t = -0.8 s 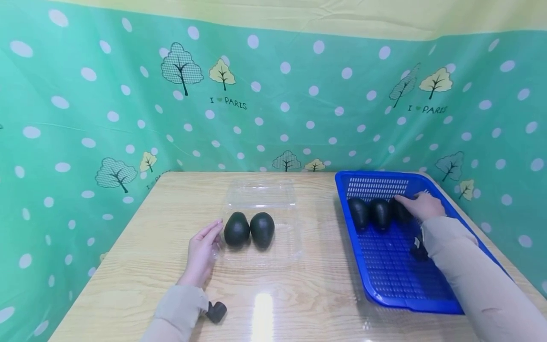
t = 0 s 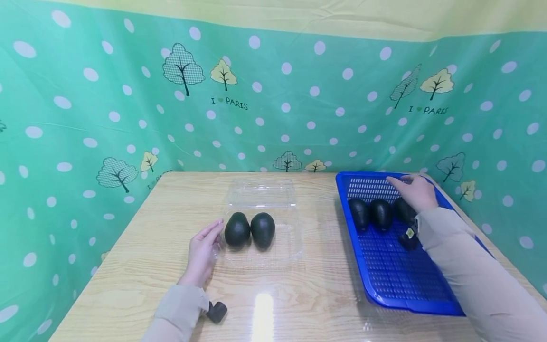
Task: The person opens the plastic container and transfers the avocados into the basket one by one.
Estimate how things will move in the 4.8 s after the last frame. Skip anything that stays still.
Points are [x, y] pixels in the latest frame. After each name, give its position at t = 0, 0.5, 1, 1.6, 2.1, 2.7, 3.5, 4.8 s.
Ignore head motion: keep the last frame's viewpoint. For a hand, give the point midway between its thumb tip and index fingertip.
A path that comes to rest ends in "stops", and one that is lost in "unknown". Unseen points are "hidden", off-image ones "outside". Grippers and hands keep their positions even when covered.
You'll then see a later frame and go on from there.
right hand: [397, 178] [389, 171] [373, 167] [358, 165] [347, 167] [336, 169] [319, 175] [300, 196]

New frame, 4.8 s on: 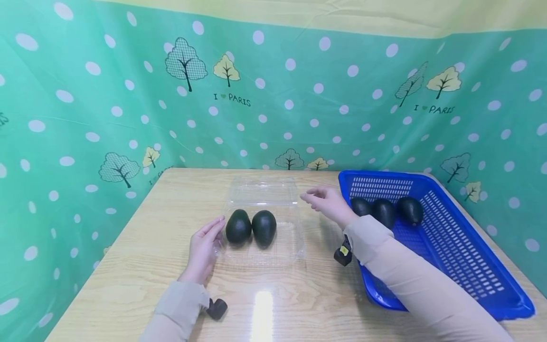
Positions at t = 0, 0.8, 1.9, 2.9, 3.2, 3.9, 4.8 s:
right hand: [302, 194] [297, 199] [278, 210] [266, 215] [262, 215] [257, 218] [254, 220]

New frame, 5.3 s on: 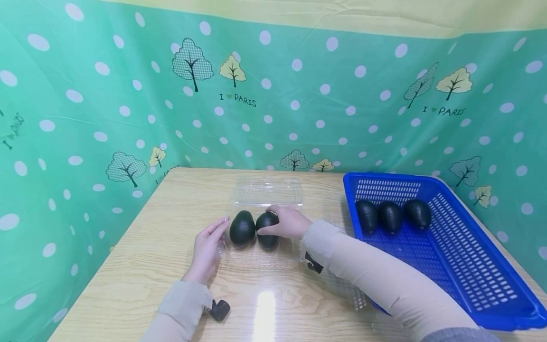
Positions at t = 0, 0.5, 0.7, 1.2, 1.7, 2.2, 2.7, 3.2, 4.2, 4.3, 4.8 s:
dark green avocado: [268, 230] [269, 231] [270, 230] [272, 228] [273, 222] [277, 221] [279, 217] [283, 211] [299, 197] [301, 197] [311, 190]
right hand: [258, 222] [259, 223] [260, 223] [260, 223] [262, 216] [265, 216] [268, 211] [273, 202] [293, 186] [296, 185] [308, 179]

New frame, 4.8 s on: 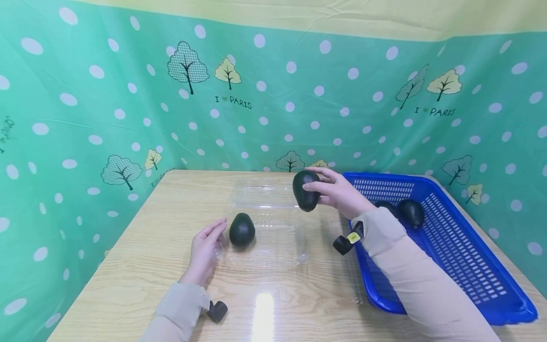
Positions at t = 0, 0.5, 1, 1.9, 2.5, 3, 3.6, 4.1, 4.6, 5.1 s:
dark green avocado: [306, 190] [316, 187] [322, 191] [343, 195] [355, 201] [367, 209] [374, 217] [376, 221] [376, 226] [374, 230]
right hand: [303, 179] [313, 175] [321, 179] [343, 182] [353, 187] [367, 195] [373, 204] [376, 210] [374, 215] [370, 218]

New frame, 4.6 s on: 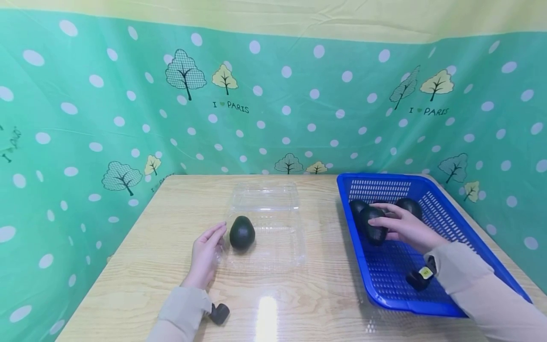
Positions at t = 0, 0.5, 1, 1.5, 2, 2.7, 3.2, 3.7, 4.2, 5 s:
dark green avocado: [373, 225] [372, 229] [371, 233] [371, 237] [372, 242] [372, 245] stops
right hand: [370, 213] [367, 217] [365, 221] [364, 227] [364, 232] [363, 236] [362, 237] [362, 240] [362, 239] [362, 230]

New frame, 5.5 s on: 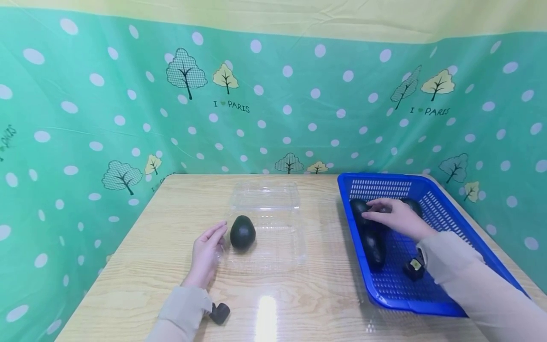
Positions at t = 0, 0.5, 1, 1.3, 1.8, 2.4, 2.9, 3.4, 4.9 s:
right hand: [363, 210] [360, 195] [347, 186] [341, 181] [323, 177] [293, 179] [280, 185] [270, 190] [246, 218]

